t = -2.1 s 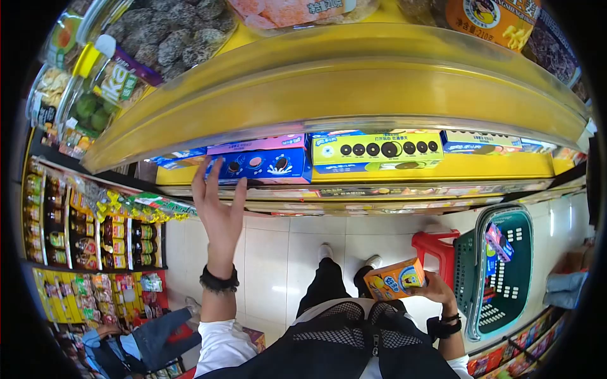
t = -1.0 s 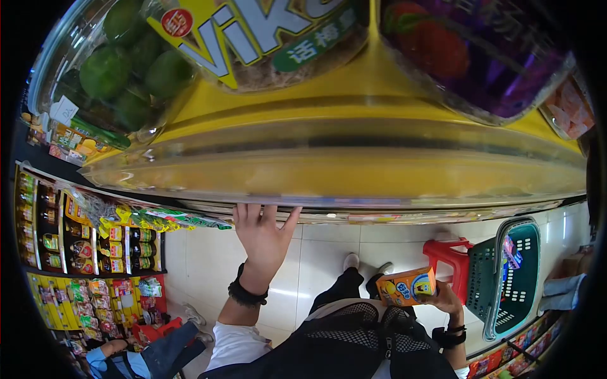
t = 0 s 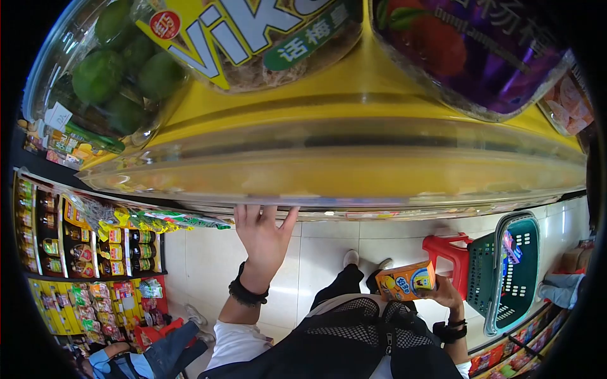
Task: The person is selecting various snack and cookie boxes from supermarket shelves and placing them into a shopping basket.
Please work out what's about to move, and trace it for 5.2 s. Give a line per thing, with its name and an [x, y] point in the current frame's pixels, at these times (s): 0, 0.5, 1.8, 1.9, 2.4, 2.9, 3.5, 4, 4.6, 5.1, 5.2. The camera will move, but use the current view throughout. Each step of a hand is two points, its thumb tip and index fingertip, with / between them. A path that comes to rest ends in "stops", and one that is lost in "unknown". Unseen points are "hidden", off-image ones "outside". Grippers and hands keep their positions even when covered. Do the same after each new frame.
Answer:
orange SpongeBob snack box: [406, 281] [410, 282] [521, 279] [522, 271] [517, 253] [518, 254] [510, 265] [464, 293] [488, 250] [481, 247] [475, 248]
purple and pink berry Oreo box: [511, 246] [511, 246] [511, 246] [511, 246] [511, 246] [509, 244] [534, 270] [483, 278] [488, 276] [470, 273] [462, 279]
left hand: [294, 209]/[277, 194] [382, 290]/[391, 268] [518, 281]/[522, 263] [522, 271]/[523, 257] [520, 244]/[518, 235] [520, 246]/[515, 236] [508, 263]/[506, 247] [468, 268]/[467, 255] [485, 273]/[479, 247] [452, 307]/[453, 263] [444, 310]/[448, 264]
right hand: [417, 297]/[421, 282] [421, 299]/[424, 283] [523, 290]/[522, 277] [532, 281]/[529, 274] [509, 265]/[514, 263] [512, 256]/[517, 246] [533, 291]/[526, 279] [489, 304]/[484, 281] [500, 283]/[491, 267] [507, 259]/[485, 259] [497, 264]/[479, 261]

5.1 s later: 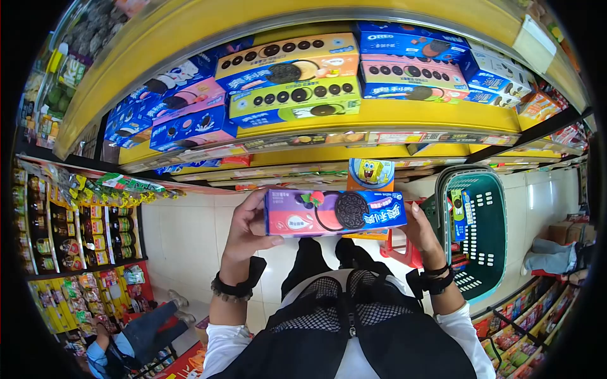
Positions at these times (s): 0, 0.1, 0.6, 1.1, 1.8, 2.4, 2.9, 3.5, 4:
orange SpongeBob snack box: [370, 188] [360, 188] [298, 204] [265, 220] [263, 218] [262, 233] [262, 217] [265, 219] [260, 220]
purple and pink berry Oreo box: [335, 212] [322, 218] [259, 207] [194, 195] [185, 188] [183, 194] [159, 184] [132, 164] [99, 180]
left hand: [281, 242]/[276, 187] [270, 244]/[268, 188] [241, 209]/[241, 188] [181, 189]/[194, 167] [187, 175]/[200, 172] [185, 205]/[201, 173] [148, 202]/[157, 168] [115, 189]/[114, 151] [89, 201]/[85, 171]
right hand: [412, 203]/[385, 204] [394, 209]/[374, 206] [309, 240]/[311, 222] [298, 225]/[280, 231] [290, 216]/[277, 225] [290, 215]/[277, 224] [285, 216]/[275, 227] [287, 220]/[277, 230] [279, 218]/[272, 229]

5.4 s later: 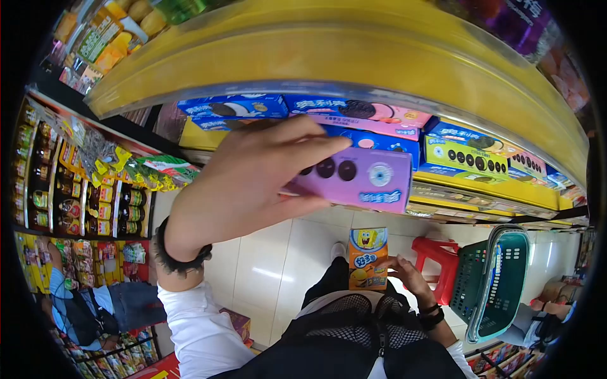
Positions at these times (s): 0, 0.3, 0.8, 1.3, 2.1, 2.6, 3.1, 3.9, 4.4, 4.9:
orange SpongeBob snack box: [368, 259] [376, 259] [384, 257] [382, 257] [375, 255] [373, 257] [409, 257] [479, 260] [491, 252] [475, 250]
purple and pink berry Oreo box: [343, 177] [376, 141] [358, 134] [364, 134] [349, 134] [354, 133] [362, 120] stops
red SpongeBob snack box: hidden hidden hidden hidden hidden hidden hidden [497, 253] [492, 248] [520, 261]
left hand: [310, 203]/[336, 144] [369, 157]/[393, 117] [343, 144]/[352, 110] [350, 141]/[360, 110] [296, 137]/[296, 116] [294, 138]/[296, 113] [374, 252]/[377, 216] [484, 249]/[480, 233] [492, 243]/[489, 231] [474, 239]/[467, 228]
right hand: [402, 256]/[381, 268] [407, 258]/[386, 269] [412, 256]/[392, 266] [410, 255]/[390, 266] [404, 255]/[385, 264] [393, 265]/[382, 264] [414, 281]/[407, 271] [498, 265]/[500, 263] [488, 254]/[490, 253] [524, 272]/[521, 269]

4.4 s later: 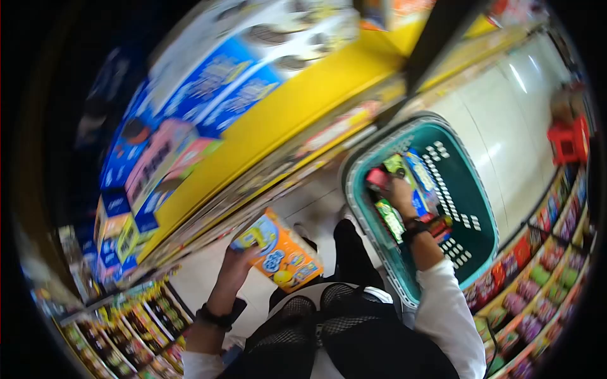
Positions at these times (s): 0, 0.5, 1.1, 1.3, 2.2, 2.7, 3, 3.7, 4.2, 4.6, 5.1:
orange SpongeBob snack box: [277, 252] [232, 271] [211, 278] [208, 266] hidden hidden hidden hidden hidden hidden hidden
red SpongeBob snack box: [378, 179] [383, 218] [283, 290] [276, 288] [266, 279] [261, 286] [259, 287] [253, 286] [224, 284] [203, 285] [201, 289]
left hand: [256, 249]/[255, 229] [212, 268]/[216, 252] [194, 276]/[195, 259] [192, 267]/[191, 250] [194, 240]/[192, 233] [199, 234]/[195, 226] [200, 233]/[193, 226] [201, 236]/[187, 232] [194, 274]/[204, 263] [193, 287]/[203, 277] [203, 292]/[199, 266]
right hand: [381, 188]/[388, 182] [413, 225]/[415, 215] [316, 299]/[320, 286] [309, 295]/[313, 283] [294, 283]/[300, 271] [286, 290]/[291, 280] [283, 290]/[289, 280] [277, 290]/[283, 279] [248, 287]/[252, 275] [225, 287]/[229, 275] [217, 296]/[220, 279]

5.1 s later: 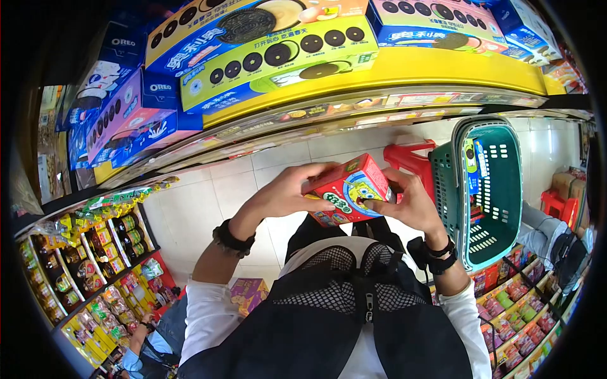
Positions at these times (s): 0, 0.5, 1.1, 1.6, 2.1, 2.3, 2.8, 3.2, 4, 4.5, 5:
red SpongeBob snack box: [347, 191] [279, 145] hidden hidden hidden hidden hidden hidden hidden hidden hidden
green and blue Oreo box: [470, 165] [470, 165] [470, 165] [470, 165] [470, 165] [470, 165] [470, 165] [472, 164] [509, 195] [491, 169] [489, 176]
pink and blue Oreo box: hidden hidden hidden hidden hidden hidden hidden hidden [518, 167] [470, 159] [481, 179]
left hand: [327, 200]/[329, 159] [269, 145]/[263, 128] [276, 128]/[272, 120] [278, 128]/[270, 115] [287, 129]/[275, 113] [287, 130]/[274, 112] [297, 163]/[294, 152] [384, 171]/[383, 163] [492, 194]/[503, 171] [489, 183]/[480, 160] [486, 195]/[471, 181]
right hand: [369, 206]/[373, 183] [390, 187]/[384, 183] [372, 200]/[368, 196] [375, 198]/[370, 196] [374, 200]/[370, 197] [375, 201]/[371, 198] [490, 197]/[488, 195] [466, 185]/[479, 179] [518, 206]/[509, 197] [461, 182]/[472, 177] [477, 191]/[478, 188]

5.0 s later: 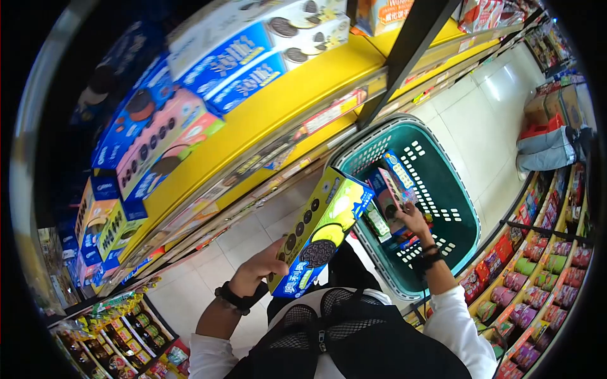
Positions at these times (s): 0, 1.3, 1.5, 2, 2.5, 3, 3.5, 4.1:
green and blue Oreo box: [320, 234] [186, 312] [176, 317] [151, 314] [148, 308] [170, 302] [168, 295] [151, 297]
pink and blue Oreo box: [393, 200] [309, 258] [285, 271] [218, 310] [222, 314] [243, 303] [249, 292] [235, 298]
left hand: [289, 269]/[311, 242] [175, 332]/[196, 312] [165, 335]/[183, 318] [135, 324]/[157, 309] [141, 330]/[158, 307] [167, 330]/[161, 290] [165, 323]/[160, 291] [142, 317]/[146, 290]
right hand: [394, 214]/[401, 206] [338, 288]/[340, 257] [317, 300]/[315, 271] [246, 335]/[244, 315] [247, 337]/[247, 317] [268, 322]/[266, 304] [273, 311]/[273, 295] [258, 314]/[259, 302]

